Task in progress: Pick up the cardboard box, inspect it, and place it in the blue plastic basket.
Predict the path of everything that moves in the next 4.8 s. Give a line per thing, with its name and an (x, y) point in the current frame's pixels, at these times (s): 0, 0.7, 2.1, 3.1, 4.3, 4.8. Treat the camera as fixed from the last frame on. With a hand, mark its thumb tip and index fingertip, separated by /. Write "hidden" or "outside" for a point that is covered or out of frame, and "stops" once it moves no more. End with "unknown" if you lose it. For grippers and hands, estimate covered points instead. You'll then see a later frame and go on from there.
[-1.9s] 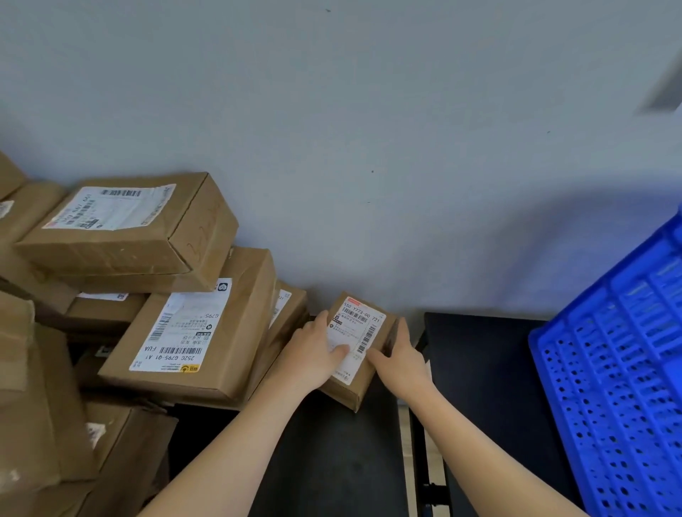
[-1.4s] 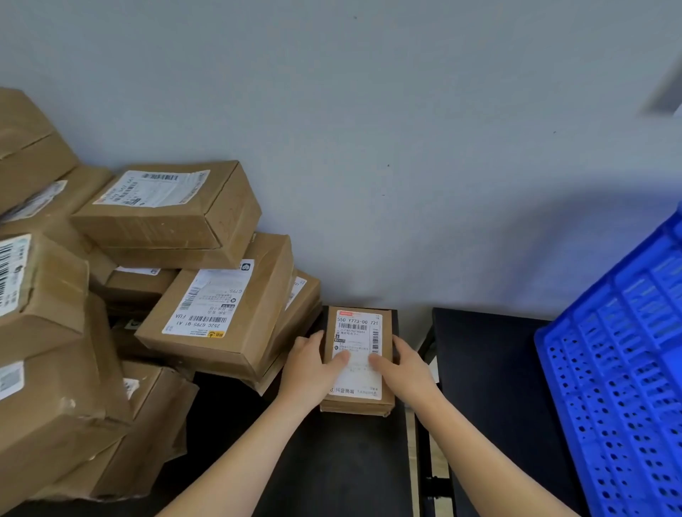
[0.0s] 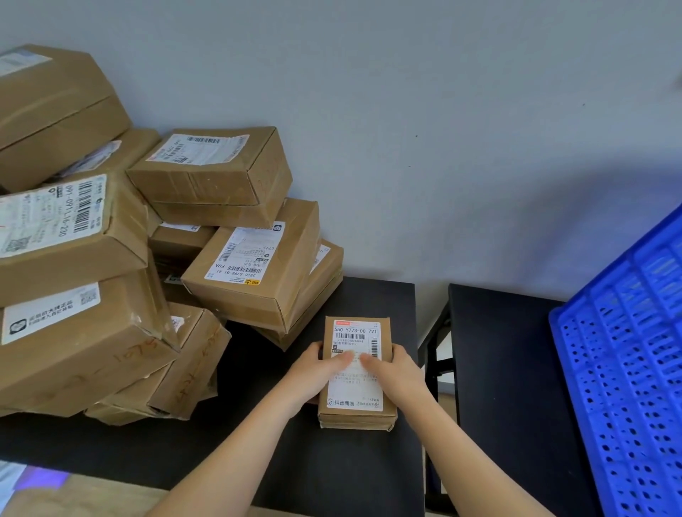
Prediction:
small cardboard box with white label: (357, 371) (358, 372) (362, 354) (361, 354) stops
left hand: (353, 352)/(334, 344) (351, 353)/(328, 348) (345, 323)/(325, 310) (352, 336)/(331, 316) (331, 327)/(329, 324) (315, 339)/(314, 326)
right hand: (361, 353)/(382, 343) (361, 353)/(381, 343) (379, 321)/(378, 325) (357, 337)/(376, 327) (361, 337)/(393, 309) (318, 352)/(370, 300)

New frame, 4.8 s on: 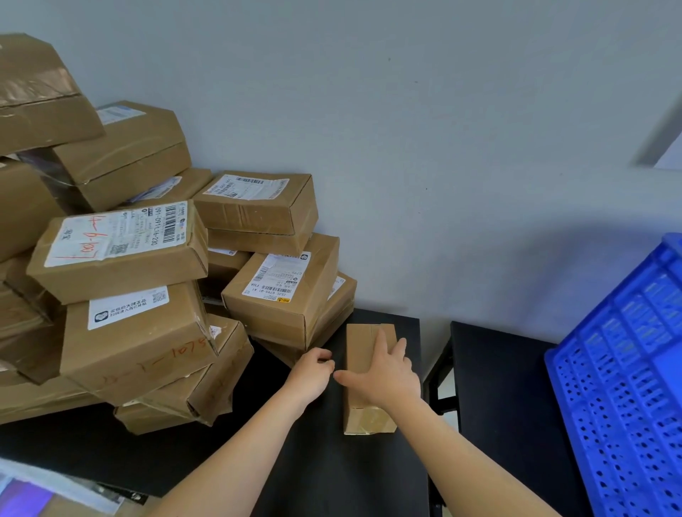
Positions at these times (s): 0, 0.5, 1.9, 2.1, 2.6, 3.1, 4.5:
small cardboard box with white label: (370, 378) (373, 376) (373, 375) (372, 375) (372, 374) (372, 374) (373, 358)
left hand: (330, 359)/(329, 348) (332, 361)/(328, 348) (362, 356)/(344, 348) (366, 357)/(345, 352) (367, 359)/(347, 356) (367, 359)/(349, 355) (351, 325)/(337, 331)
right hand: (335, 370)/(381, 326) (350, 373)/(387, 326) (375, 360)/(397, 347) (372, 359)/(392, 349) (373, 358)/(394, 348) (373, 359)/(394, 348) (384, 352)/(391, 348)

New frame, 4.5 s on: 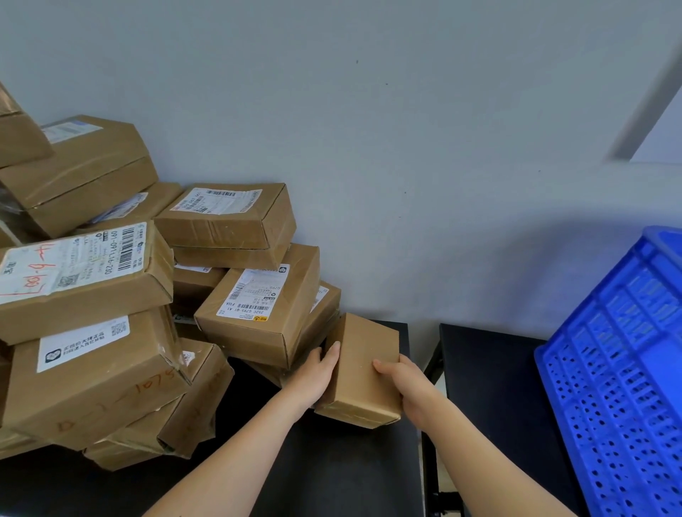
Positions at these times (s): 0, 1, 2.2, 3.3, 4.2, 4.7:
small cardboard box with white label: (360, 371) (361, 380) (364, 383) (364, 384) (367, 376) (366, 370)
left hand: (335, 339)/(323, 344) (347, 354)/(329, 347) (354, 367)/(337, 348) (355, 366)/(335, 348) (347, 325)/(340, 337) (349, 329)/(338, 349)
right hand: (371, 364)/(379, 358) (377, 352)/(379, 356) (360, 371)/(376, 359) (361, 372)/(378, 360) (391, 327)/(393, 339) (385, 336)/(398, 349)

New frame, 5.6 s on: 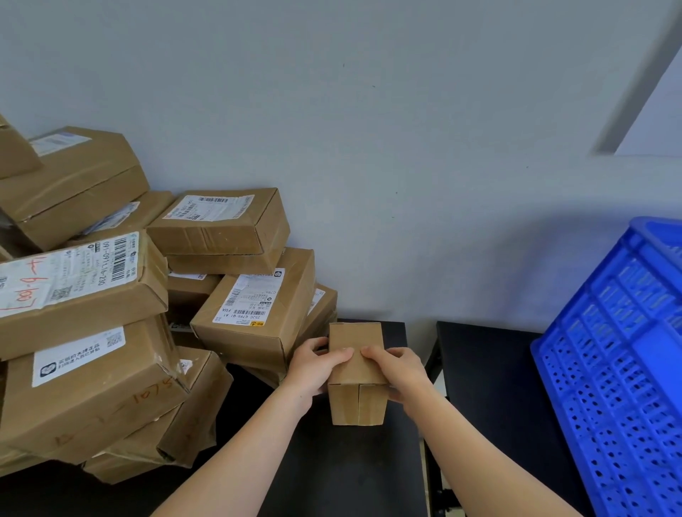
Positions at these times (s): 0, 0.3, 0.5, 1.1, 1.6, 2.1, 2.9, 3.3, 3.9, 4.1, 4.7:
small cardboard box with white label: (357, 372) (358, 373) (357, 372) (357, 374) (358, 372) (360, 365) (371, 371) stops
left hand: (352, 347)/(331, 335) (352, 346)/(334, 337) (350, 347)/(334, 338) (334, 337)/(327, 343) (337, 414)/(335, 386) (348, 378)/(341, 367) (355, 346)/(340, 350) (359, 351)/(334, 335) (361, 353)/(340, 314) (362, 354)/(342, 315) (338, 334)/(336, 313)
right hand: (360, 346)/(383, 348) (360, 345)/(382, 348) (361, 347)/(381, 348) (370, 336)/(381, 347) (389, 414)/(385, 382) (383, 427)/(385, 371) (374, 352)/(393, 347) (374, 350)/(389, 337) (370, 346)/(379, 338) (370, 346)/(381, 338) (370, 348)/(387, 324)

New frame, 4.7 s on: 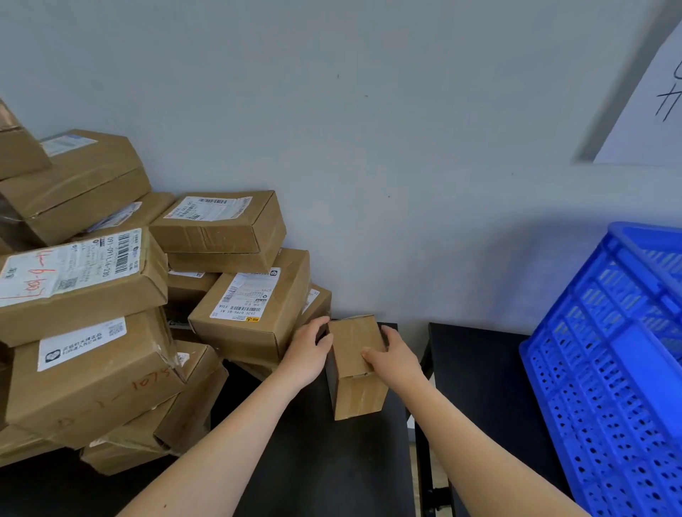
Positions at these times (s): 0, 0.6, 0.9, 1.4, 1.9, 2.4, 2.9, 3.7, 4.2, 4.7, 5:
small cardboard box with white label: (357, 366) (357, 368) (366, 363) (370, 364) (404, 380) (404, 383) (383, 373) (380, 321) (382, 316) (371, 328) (371, 328)
left hand: (330, 331)/(329, 311) (317, 334)/(322, 322) (323, 339)/(316, 326) (355, 352)/(329, 359) (383, 359)/(350, 336) (393, 371)/(368, 345) (368, 373)/(357, 358) (366, 324)/(358, 314) (372, 313)/(367, 293) (331, 275)/(344, 259) (285, 247)/(300, 228)
right hand: (361, 345)/(378, 323) (353, 361)/(396, 326) (379, 353)/(426, 338) (404, 382)/(433, 377) (455, 398)/(460, 388) (429, 407)/(433, 396) (406, 390)/(402, 387) (397, 328)/(394, 331) (409, 310)/(408, 304) (362, 283)/(349, 271) (316, 276)/(300, 266)

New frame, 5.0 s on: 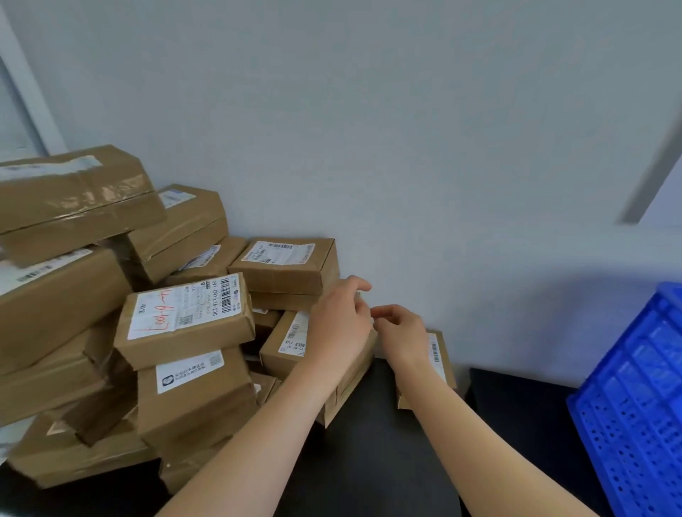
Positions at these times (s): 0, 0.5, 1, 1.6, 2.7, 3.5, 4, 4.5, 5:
cardboard box with red handwriting on its label: (185, 319) (185, 319) (212, 311) (300, 344) (360, 411) stops
left hand: (357, 295)/(369, 279) (245, 281)/(252, 263) (187, 297)/(182, 268) (254, 292)/(246, 266) (346, 406)/(332, 377) (343, 416)/(331, 379) (342, 406)/(323, 373) (322, 398)/(331, 397) (331, 402)/(336, 410)
right hand: (379, 321)/(365, 311) (257, 299)/(269, 304) (221, 309)/(239, 322) (304, 291)/(302, 303) (362, 404)/(367, 386) (363, 411)/(372, 388) (364, 413)/(379, 386) (332, 423)/(380, 389) (341, 418)/(365, 390)

